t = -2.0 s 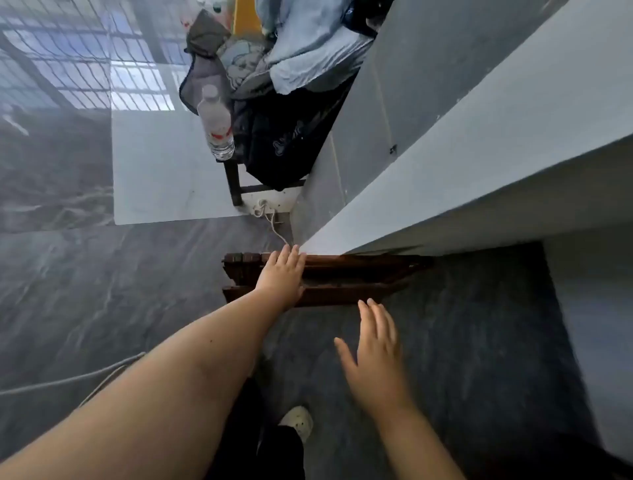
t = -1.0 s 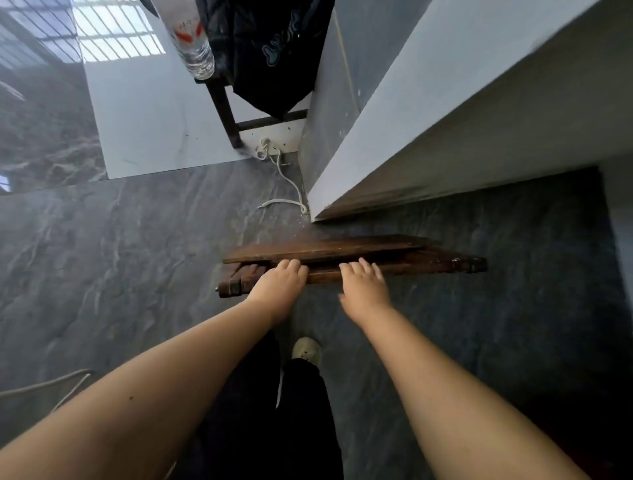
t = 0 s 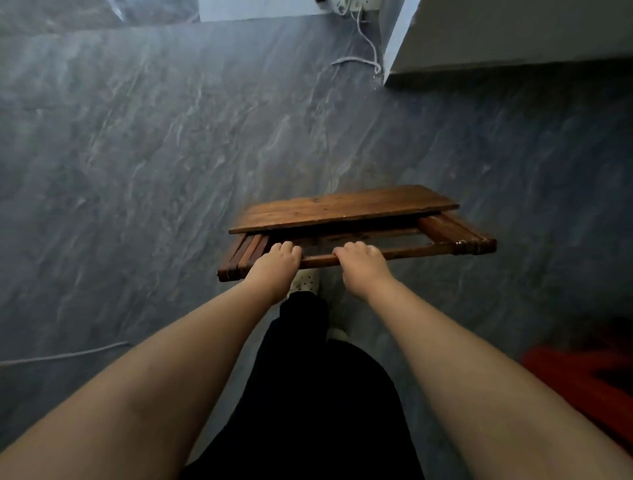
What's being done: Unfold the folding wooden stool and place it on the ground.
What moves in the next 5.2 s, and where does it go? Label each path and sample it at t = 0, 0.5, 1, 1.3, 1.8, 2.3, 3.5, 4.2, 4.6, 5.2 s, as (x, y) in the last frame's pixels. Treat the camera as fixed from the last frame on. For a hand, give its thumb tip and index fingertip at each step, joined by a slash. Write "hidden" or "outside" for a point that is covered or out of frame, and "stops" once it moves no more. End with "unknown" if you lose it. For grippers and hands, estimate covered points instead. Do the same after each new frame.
folding wooden stool: (348, 228) (282, 407) outside outside outside outside outside outside (249, 478) outside
left hand: (289, 270)/(300, 250) (226, 464)/(239, 441) outside outside outside outside outside outside/(259, 475) outside/(264, 471) outside
right hand: (346, 267)/(335, 251) (286, 455)/(269, 430) outside outside outside outside outside outside outside outside

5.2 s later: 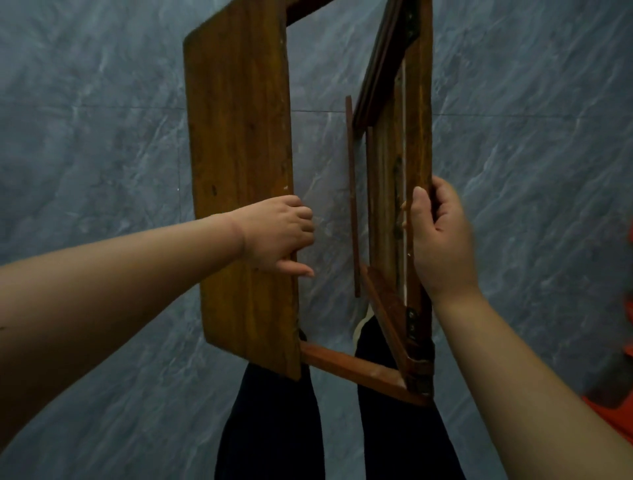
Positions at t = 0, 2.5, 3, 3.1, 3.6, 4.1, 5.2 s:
folding wooden stool: (321, 188) (230, 203) (221, 194) (226, 193) (260, 201) (299, 199) (405, 230)
left hand: (318, 273)/(307, 247) (278, 271)/(226, 252) (262, 250)/(213, 235) (270, 255)/(221, 238) (287, 260)/(241, 242) (296, 261)/(253, 244) (300, 281)/(247, 259)

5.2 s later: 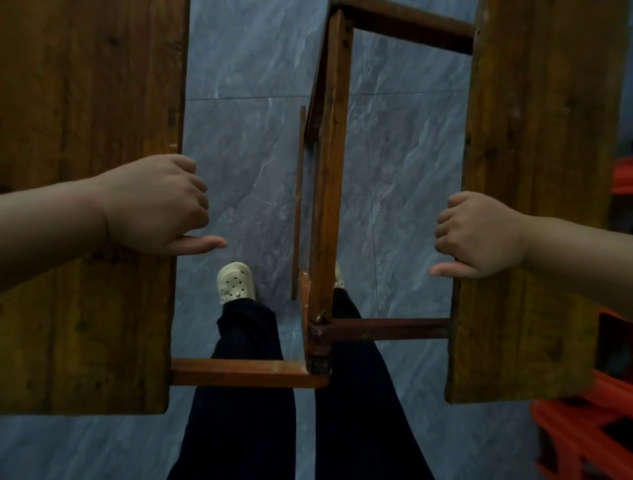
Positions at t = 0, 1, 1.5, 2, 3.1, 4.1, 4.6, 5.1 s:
folding wooden stool: (318, 188) (297, 200) (306, 219) (321, 224) (332, 174) (313, 157) (308, 172) (309, 168)
left hand: (224, 241)/(176, 230) (215, 280)/(160, 288) (280, 308)/(247, 298) (306, 310)/(261, 309) (327, 247)/(289, 238) (296, 224)/(256, 215) (308, 238)/(275, 223) (316, 234)/(281, 223)
right hand: (421, 263)/(462, 249) (399, 263)/(440, 248) (341, 291)/(383, 289) (346, 302)/(385, 303) (353, 255)/(385, 242) (343, 225)/(368, 201) (315, 237)/(339, 215) (316, 236)/(336, 212)

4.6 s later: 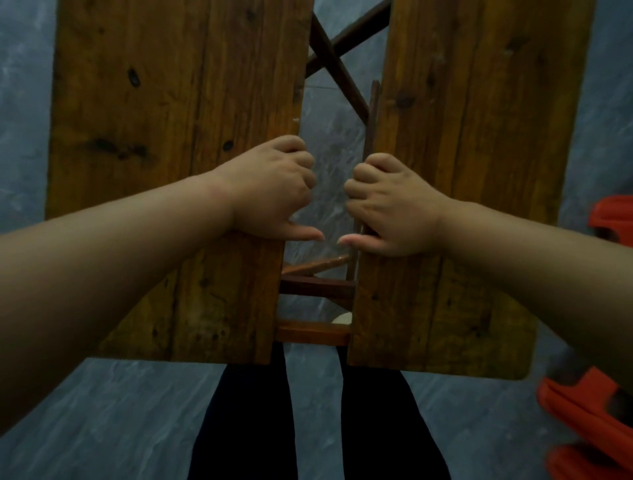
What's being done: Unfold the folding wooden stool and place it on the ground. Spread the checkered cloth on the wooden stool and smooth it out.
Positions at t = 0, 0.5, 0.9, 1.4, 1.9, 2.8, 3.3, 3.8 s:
folding wooden stool: (331, 158) (334, 155) (333, 158) (331, 155) (327, 161) (331, 177) stops
left hand: (326, 233)/(286, 211) (335, 229)/(293, 213) (341, 233)/(304, 214) (323, 205)/(297, 135) (303, 220)/(284, 160) (258, 237)/(183, 179) (209, 220)/(129, 119) unknown
right hand: (334, 233)/(365, 211) (336, 232)/(362, 207) (329, 227)/(352, 208) (337, 208)/(359, 144) (342, 224)/(356, 172) (400, 230)/(466, 211) (379, 204)/(455, 130) unknown

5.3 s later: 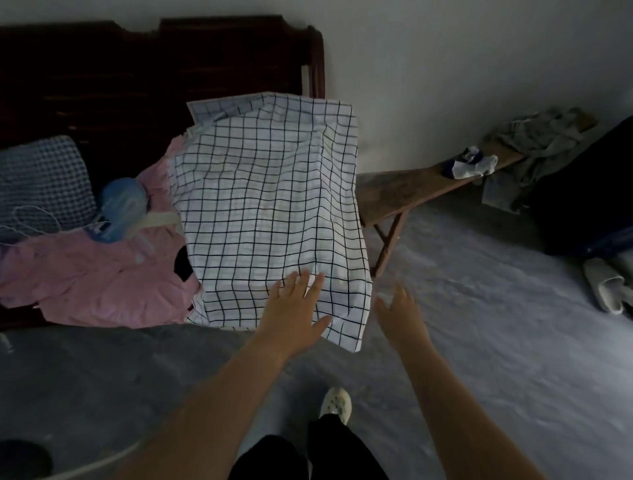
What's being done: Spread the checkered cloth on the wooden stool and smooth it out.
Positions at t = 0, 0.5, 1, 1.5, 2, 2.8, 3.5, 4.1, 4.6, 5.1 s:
white checkered cloth: (272, 213) (272, 213) (284, 200) (278, 201) (289, 261) (388, 442) outside outside outside outside
left hand: (332, 310)/(322, 265) (353, 245)/(366, 226) (363, 257)/(383, 246) (353, 233)/(352, 222) (372, 255)/(371, 233) outside outside outside unknown
right hand: (377, 296)/(391, 278) (361, 264)/(374, 274) (362, 274)/(361, 289) (370, 260)/(373, 270) (383, 373)/(385, 395) outside outside unknown

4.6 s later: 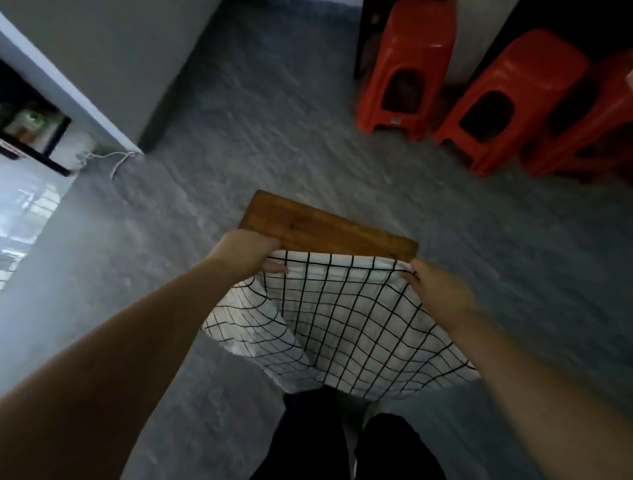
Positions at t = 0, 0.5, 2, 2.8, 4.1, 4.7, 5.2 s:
white checkered cloth: (336, 322) (353, 273) (325, 270) (294, 269) (251, 274) (237, 260) (263, 256)
left hand: (287, 265)/(280, 247) (327, 212)/(312, 206) (285, 245)/(276, 223) (214, 230)/(214, 221) (217, 281)/(211, 280) (180, 241)/(168, 232) (245, 243)/(234, 225)
right hand: (402, 273)/(415, 275) (397, 230)/(410, 234) (343, 258)/(351, 243) (278, 252)/(287, 232) (221, 218)/(223, 221) (206, 190)/(212, 192) (286, 197)/(293, 185)

